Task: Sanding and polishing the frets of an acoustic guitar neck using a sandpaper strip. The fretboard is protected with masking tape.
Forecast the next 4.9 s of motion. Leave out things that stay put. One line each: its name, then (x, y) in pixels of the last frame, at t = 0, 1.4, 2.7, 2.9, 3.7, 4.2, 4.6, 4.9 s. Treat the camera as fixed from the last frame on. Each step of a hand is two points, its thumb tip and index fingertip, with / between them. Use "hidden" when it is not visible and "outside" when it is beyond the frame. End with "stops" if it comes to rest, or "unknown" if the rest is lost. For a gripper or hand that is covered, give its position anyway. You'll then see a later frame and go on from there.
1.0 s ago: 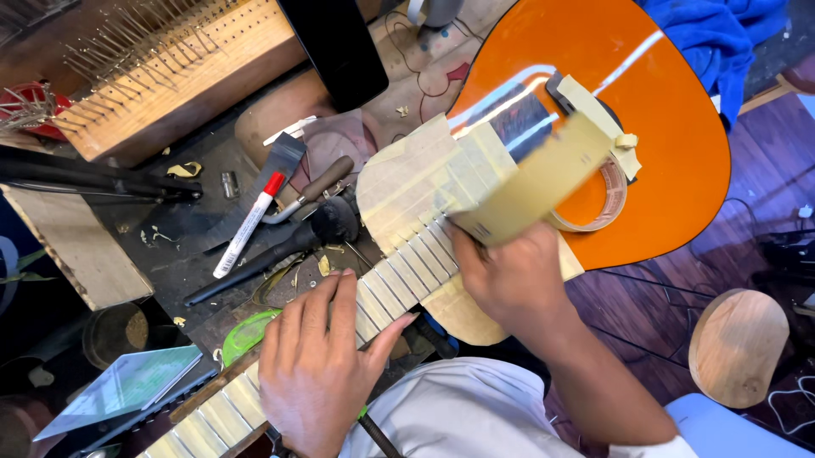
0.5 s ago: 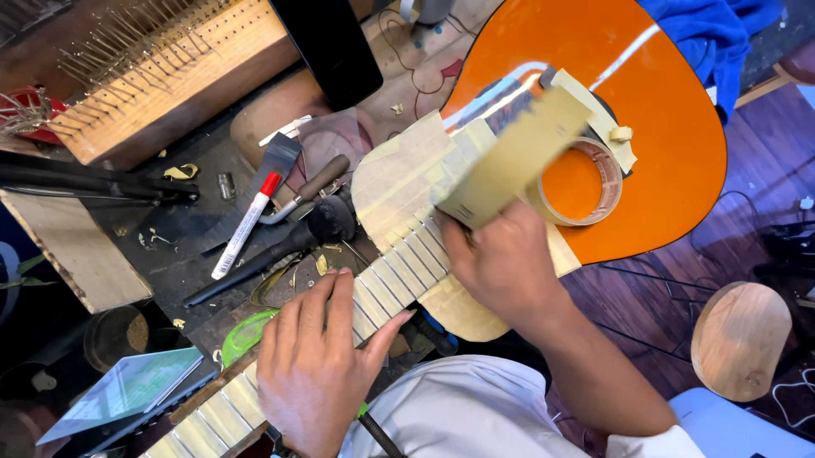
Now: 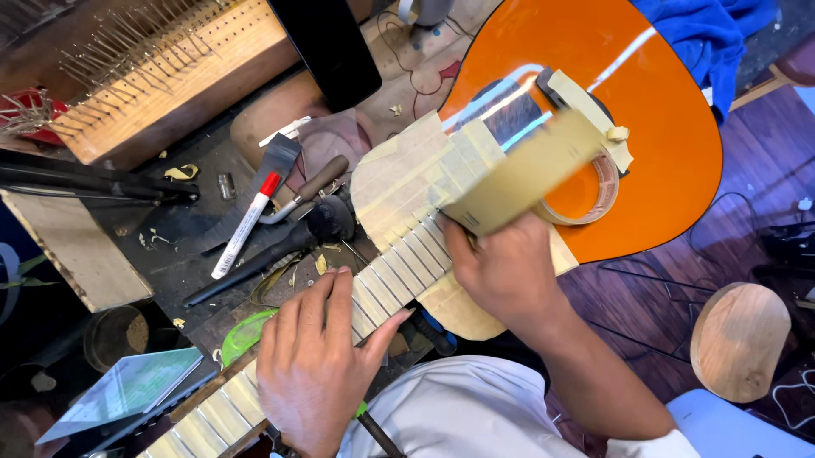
yellow-backed sandpaper strip: (525, 173) (583, 257) (558, 262) (568, 270) (550, 234) (635, 310) (605, 393) (542, 441)
left hand: (411, 312)/(343, 273) (410, 308)/(346, 272) (405, 314)/(339, 275) (402, 315)/(338, 273) (398, 319)/(336, 277) (394, 326)/(335, 282) (396, 380)/(387, 353) (463, 440)/(455, 400)
right hand: (454, 222)/(463, 233) (479, 256)/(477, 248) (464, 255)/(463, 251) (467, 253)/(465, 249) (454, 231)/(453, 225) (519, 258)/(523, 253) (478, 372)/(480, 359) (468, 415)/(465, 400)

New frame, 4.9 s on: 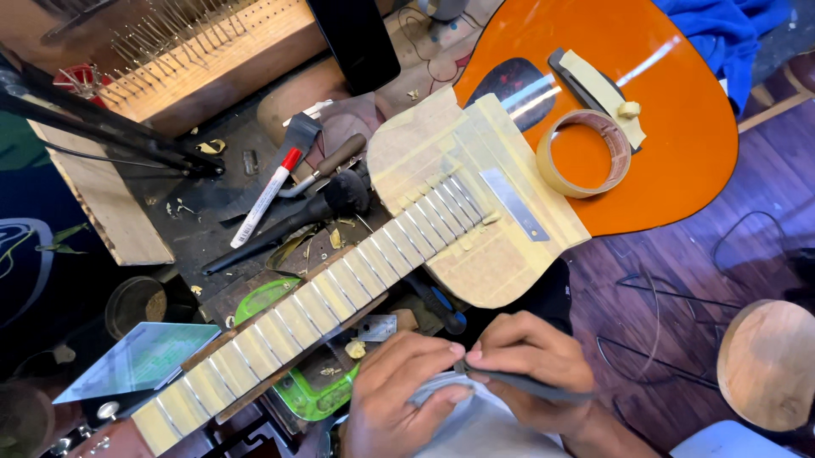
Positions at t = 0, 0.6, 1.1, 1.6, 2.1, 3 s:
yellow-backed sandpaper strip: (550, 391) (630, 307) (600, 298) (593, 297) (586, 313) (427, 336)
left hand: (469, 387)/(462, 351) (458, 387)/(444, 393) (450, 385)/(438, 359) (414, 389)/(435, 353) (445, 395)/(441, 357) (363, 413)/(356, 414)
right hand: (475, 368)/(472, 351) (608, 294)/(612, 291) (604, 301)/(606, 282) (599, 302)/(590, 286) (594, 321)/(591, 299) (437, 371)/(427, 356)

